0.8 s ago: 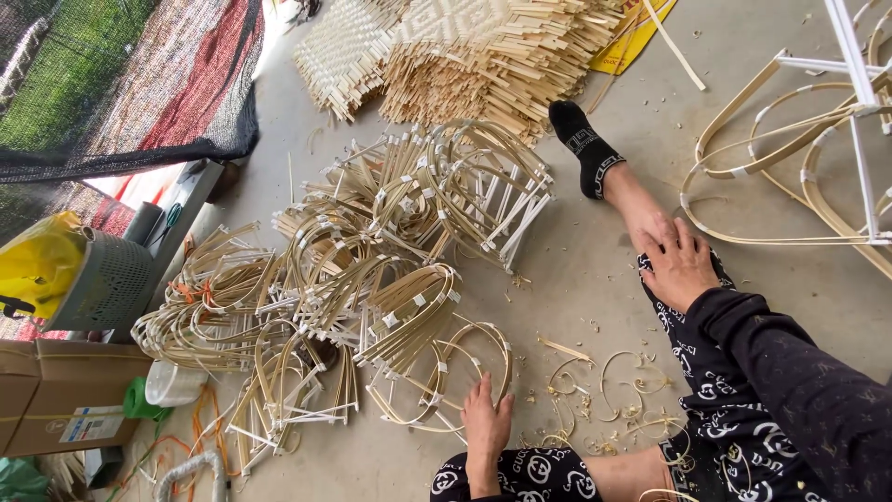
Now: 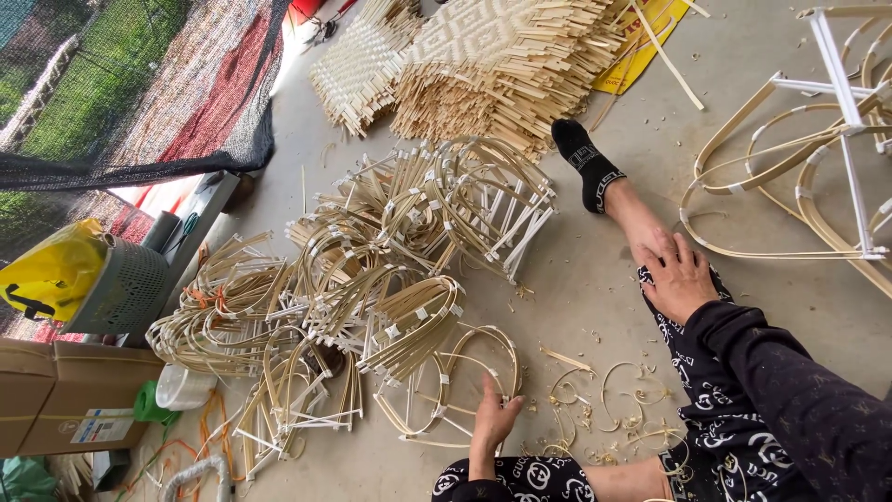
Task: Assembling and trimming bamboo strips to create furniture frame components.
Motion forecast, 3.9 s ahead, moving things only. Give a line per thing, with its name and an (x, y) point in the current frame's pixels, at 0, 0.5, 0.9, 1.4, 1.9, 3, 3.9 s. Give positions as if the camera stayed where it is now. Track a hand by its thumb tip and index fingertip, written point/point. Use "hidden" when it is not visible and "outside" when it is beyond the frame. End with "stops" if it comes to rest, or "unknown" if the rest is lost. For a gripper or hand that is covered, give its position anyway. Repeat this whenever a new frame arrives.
U-shaped bamboo frame with white crossbar: (460, 382) (490, 374) (473, 393) (483, 402) (648, 409) (627, 453) outside
left hand: (519, 399)/(478, 372) (539, 416)/(537, 384) (505, 418)/(495, 388) outside/(444, 493) outside (580, 466)/(562, 422) (564, 450)/(571, 431)
right hand: (645, 287)/(641, 246) (646, 289)/(642, 252) (650, 297)/(645, 260) (645, 362)/(634, 332) (636, 426)/(606, 411) outside outside

